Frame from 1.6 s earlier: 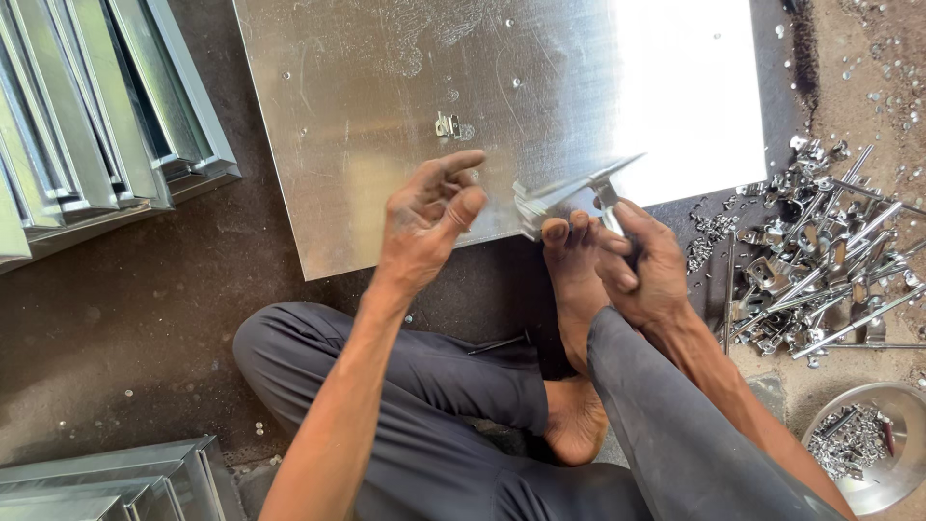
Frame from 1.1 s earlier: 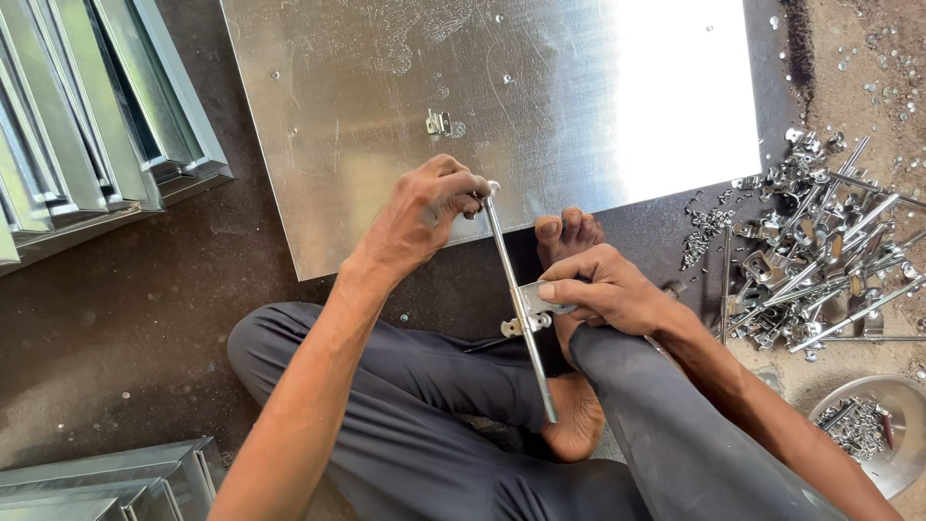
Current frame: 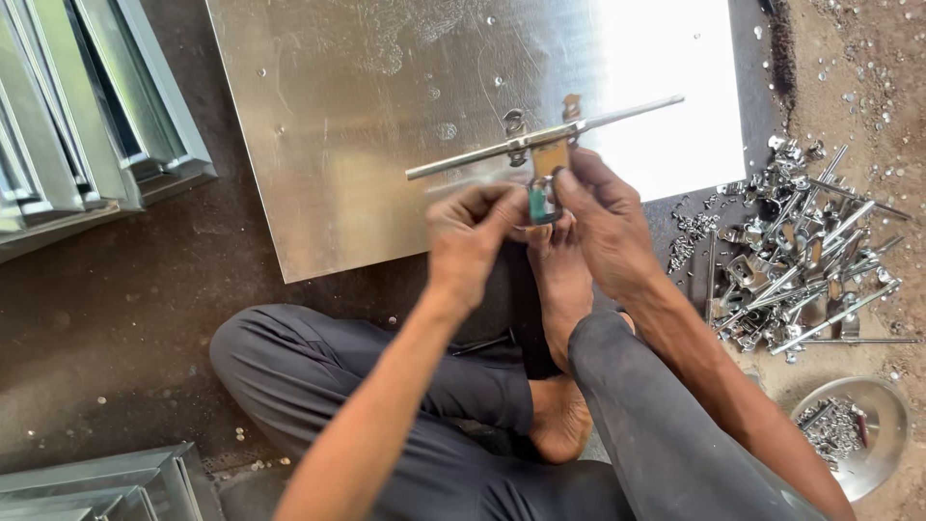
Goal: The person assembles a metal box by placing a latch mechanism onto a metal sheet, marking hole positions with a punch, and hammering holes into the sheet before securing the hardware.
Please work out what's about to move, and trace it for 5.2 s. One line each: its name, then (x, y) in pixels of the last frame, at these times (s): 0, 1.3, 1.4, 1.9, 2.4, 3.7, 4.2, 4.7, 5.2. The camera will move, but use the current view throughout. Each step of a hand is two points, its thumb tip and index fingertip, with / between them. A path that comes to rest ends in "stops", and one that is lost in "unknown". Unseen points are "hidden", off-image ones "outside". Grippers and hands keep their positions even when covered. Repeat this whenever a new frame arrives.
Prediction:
steel sliding bolt latch: (546, 146) (488, 200) (488, 199) (487, 207) (503, 194) (490, 188) stops
black marker pen: hidden hidden hidden hidden (797, 77) (518, 215) (519, 214) (508, 213) (478, 218)
left hand: (520, 199)/(524, 193) (468, 196)/(461, 183) (488, 182)/(465, 168) (473, 112)/(440, 93) (492, 166)/(454, 85) (492, 207)/(466, 83) (493, 204)/(470, 91) stops
right hand: (567, 179)/(548, 161) (535, 211)/(504, 184) (540, 216)/(505, 183) (525, 225)/(498, 186) (776, 82)/(789, 59) (509, 218)/(510, 203) (508, 216)/(513, 201) (499, 217)/(502, 201) (472, 225)/(467, 208)

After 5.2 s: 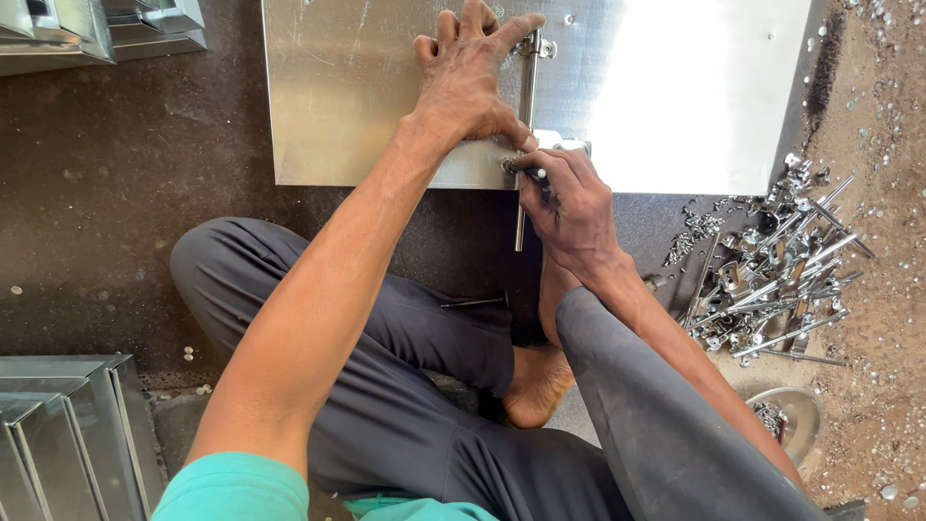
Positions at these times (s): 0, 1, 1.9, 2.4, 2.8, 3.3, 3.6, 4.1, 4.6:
steel sliding bolt latch: (530, 142) (530, 144) (526, 143) (528, 137) (550, 148) (538, 137) (539, 133) (535, 131) (544, 128)
black marker pen: (532, 172) (572, 41) (539, 40) (609, 147) (579, 148) (606, 163) (597, 164) (598, 139) (648, 212)
left hand: (527, 155)/(538, 25) (530, 158)/(542, 28) (530, 154)/(538, 27) (528, 149)/(524, 9) (526, 131)/(530, 74) (570, 169)/(570, 135) (572, 168)/(566, 140) (569, 165)/(566, 136) (534, 97)/(542, 26)
right hand: (522, 179)/(523, 158) (567, 44)/(571, 33) (537, 47)/(538, 29) (611, 157)/(590, 151) (579, 170)/(573, 160) (604, 169)/(613, 151) (587, 169)/(596, 150) (590, 144)/(595, 126) (631, 214)/(642, 208)

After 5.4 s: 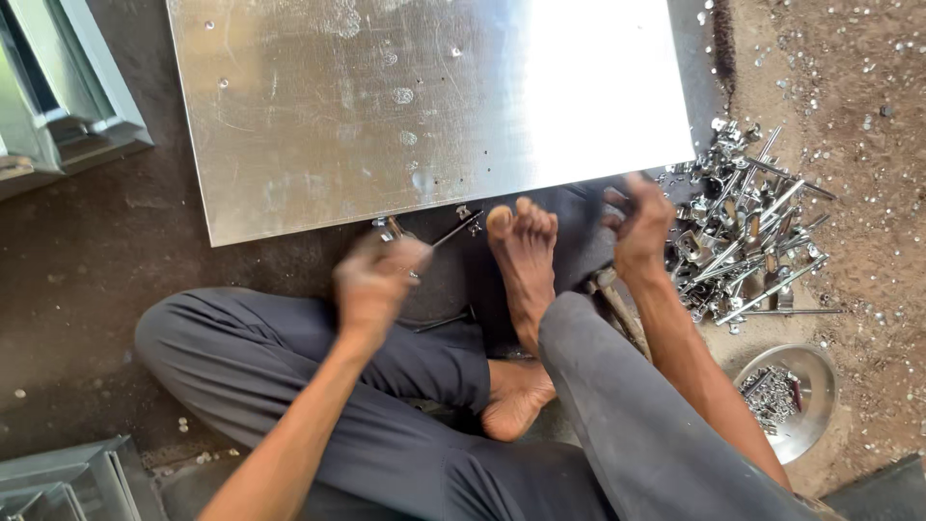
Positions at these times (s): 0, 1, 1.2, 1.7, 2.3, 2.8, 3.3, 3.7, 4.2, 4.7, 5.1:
steel sliding bolt latch: (438, 243) (485, 251) stops
large shiny metal sheet: (434, 94) (482, 99) (483, 96) (476, 110) (478, 114) stops
flat-headed steel punch: (444, 321) (444, 321) (444, 321) (444, 321) (444, 321) (388, 275) (483, 177) (484, 173) (459, 158) (506, 172) (512, 176)
wooden-handled ball-peen hammer: (624, 313) (624, 313) (624, 313) (624, 313) (624, 313) (614, 320) (600, 276) (576, 233) (602, 240) (671, 257) (579, 239)
left hand: (412, 251)/(402, 227) (374, 219)/(382, 215) (374, 224)/(381, 218) (374, 220)/(380, 214) (377, 220)/(383, 214) (432, 279)/(433, 263) (488, 180)/(484, 164) (485, 181)/(483, 163) (481, 164)/(484, 150) (500, 183)/(506, 152) (511, 181)/(515, 166)
right hand: (624, 178)/(619, 178) (669, 158)/(658, 173) (664, 159)/(658, 172) (659, 147)/(651, 164) (665, 148)/(655, 168) (483, 224)/(471, 207) (615, 339)/(623, 302) (605, 298)/(607, 264) (625, 303)/(629, 279) (677, 311)/(686, 279) (620, 305)/(625, 275)

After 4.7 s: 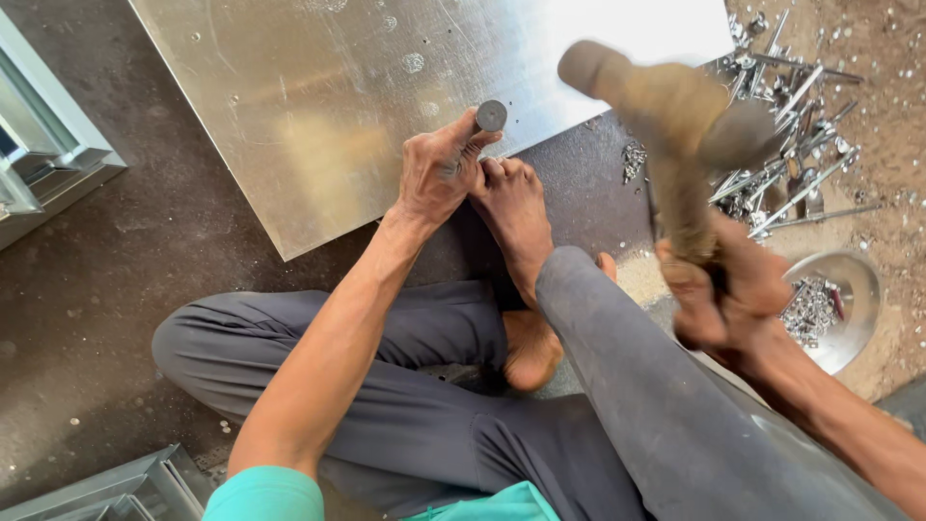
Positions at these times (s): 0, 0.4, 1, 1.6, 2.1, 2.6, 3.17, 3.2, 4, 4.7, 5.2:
large shiny metal sheet: (427, 84) (427, 84) (427, 84) (427, 84) (427, 84) (427, 84) (427, 84) (427, 84) (426, 64) (427, 74) (427, 74)
flat-headed steel punch: (483, 126) (489, 130) (456, 137) (514, 90) (502, 85) (510, 100) (510, 101) (514, 106) (193, 160) (419, 54) (425, 51)
wooden-handled ball-peen hammer: (683, 188) (585, 185) (572, 188) (648, 144) (731, 154) (644, 151) (709, 167) (743, 191) (717, 30) (550, 106) (537, 91)
left hand: (484, 138)/(484, 104) (494, 135)/(495, 117) (462, 144)/(465, 131) (520, 106)/(518, 86) (515, 100)/(514, 80) (517, 116)/(516, 93) (521, 122)/(528, 102) (520, 122)/(528, 103) (195, 157)/(183, 146) (429, 69)/(424, 55) (435, 68)/(428, 44)
right hand: (681, 250)/(688, 213) (627, 250)/(631, 216) (605, 253)/(608, 216) (661, 222)/(658, 201) (691, 229)/(699, 199) (661, 228)/(666, 208) (685, 243)/(687, 215) (705, 242)/(705, 215) (686, 118)/(716, 124) (572, 181)/(573, 162) (568, 171)/(568, 155)

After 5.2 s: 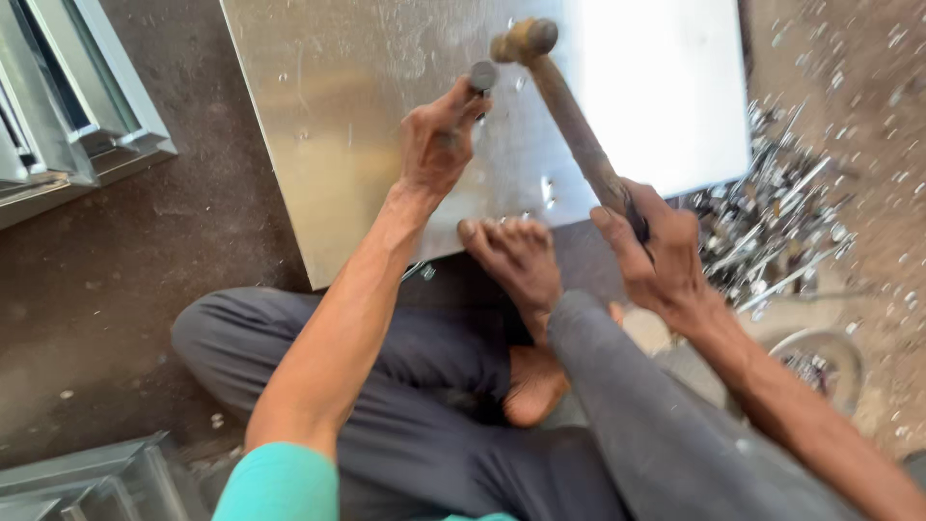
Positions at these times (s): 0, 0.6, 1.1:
wooden-handled ball-peen hammer: (582, 137) (626, 130) (619, 124)
right hand: (605, 216)/(606, 200) (638, 208)/(640, 201) (618, 205)/(620, 190)

